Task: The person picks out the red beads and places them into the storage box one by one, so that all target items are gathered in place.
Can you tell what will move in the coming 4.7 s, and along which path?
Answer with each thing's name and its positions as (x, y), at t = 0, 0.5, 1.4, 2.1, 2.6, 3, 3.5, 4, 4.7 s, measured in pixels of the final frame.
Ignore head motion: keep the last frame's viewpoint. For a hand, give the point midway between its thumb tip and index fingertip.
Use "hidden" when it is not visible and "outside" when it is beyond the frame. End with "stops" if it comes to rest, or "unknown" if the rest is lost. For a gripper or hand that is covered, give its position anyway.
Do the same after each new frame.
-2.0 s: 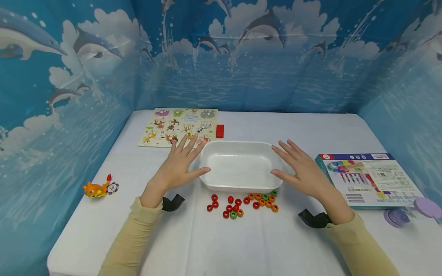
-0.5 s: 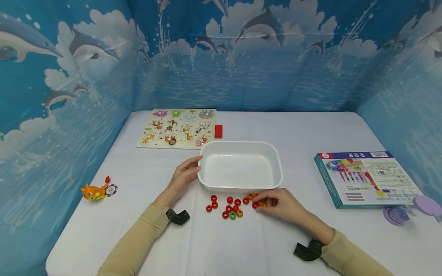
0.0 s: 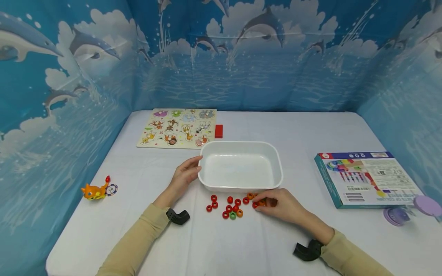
red bead: (255, 205) (258, 211) (212, 161) stops
red bead: (246, 201) (246, 201) (246, 201) (246, 201) (246, 201) (246, 201) (248, 202) (241, 185) (218, 160)
right hand: (262, 206) (264, 207) (218, 160) (234, 161) (253, 204) (252, 202) (252, 205) (248, 188) (224, 160)

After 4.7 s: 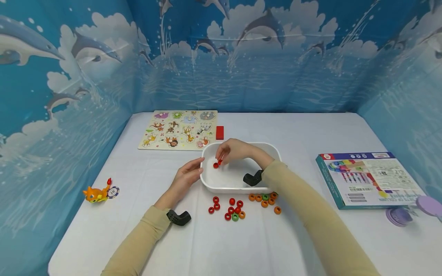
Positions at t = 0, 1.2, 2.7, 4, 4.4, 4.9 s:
red bead: (240, 204) (240, 204) (246, 203) (225, 163) stops
right hand: (226, 162) (247, 185) (252, 204) (230, 163) (238, 163) (245, 208)

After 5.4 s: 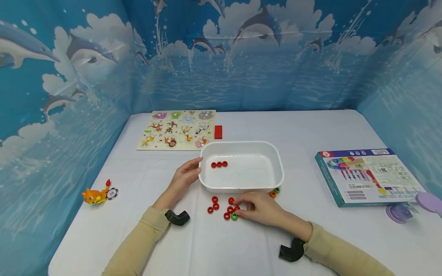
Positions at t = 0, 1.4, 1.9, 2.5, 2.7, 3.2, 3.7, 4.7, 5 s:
red bead: (237, 209) (231, 158) (231, 163) stops
red bead: (231, 201) (231, 201) (231, 201) (231, 201) (231, 201) (231, 201) (233, 203) (236, 153) (237, 161)
right hand: (242, 209) (238, 159) (237, 164) (243, 176) (245, 193) (239, 206) (238, 205) (241, 156) (242, 162)

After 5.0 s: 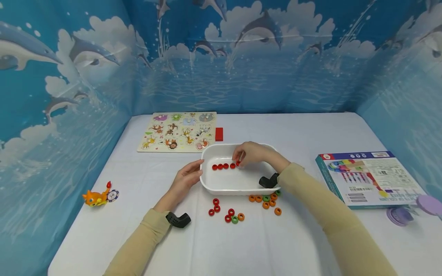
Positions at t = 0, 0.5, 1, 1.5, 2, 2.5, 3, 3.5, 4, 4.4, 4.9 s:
red bead: (231, 212) (231, 212) (231, 212) (231, 212) (232, 210) (233, 189) (218, 167) (217, 175) (224, 188) stops
right hand: (243, 164) (244, 163) (240, 192) (235, 212) (236, 212) (238, 191) (224, 168) (223, 173) (223, 168) (227, 183) (224, 215)

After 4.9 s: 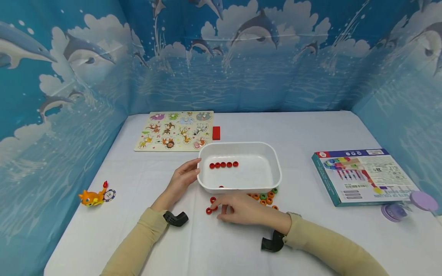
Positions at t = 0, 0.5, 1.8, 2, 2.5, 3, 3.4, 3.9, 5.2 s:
red bead: (214, 208) (214, 208) (213, 163) (213, 170) (217, 174) stops
red bead: (213, 199) (213, 199) (213, 199) (213, 199) (213, 199) (213, 199) (212, 200) (216, 205) (222, 169)
right hand: (221, 214) (222, 212) (219, 164) (219, 169) (220, 163) (218, 196) (218, 205) (220, 205) (227, 169)

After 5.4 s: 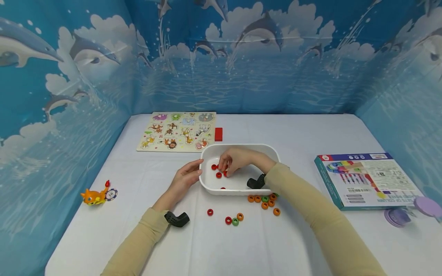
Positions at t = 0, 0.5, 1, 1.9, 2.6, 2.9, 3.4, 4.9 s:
red bead: (210, 212) (210, 212) (210, 212) (216, 215) (232, 165) (233, 173) (233, 174) hidden
red bead: (229, 220) (229, 220) (229, 220) (229, 220) (229, 220) (229, 220) (229, 220) (235, 186)
right hand: (230, 172) (226, 182) (215, 213) (221, 215) (237, 165) (238, 172) (237, 162) (241, 189)

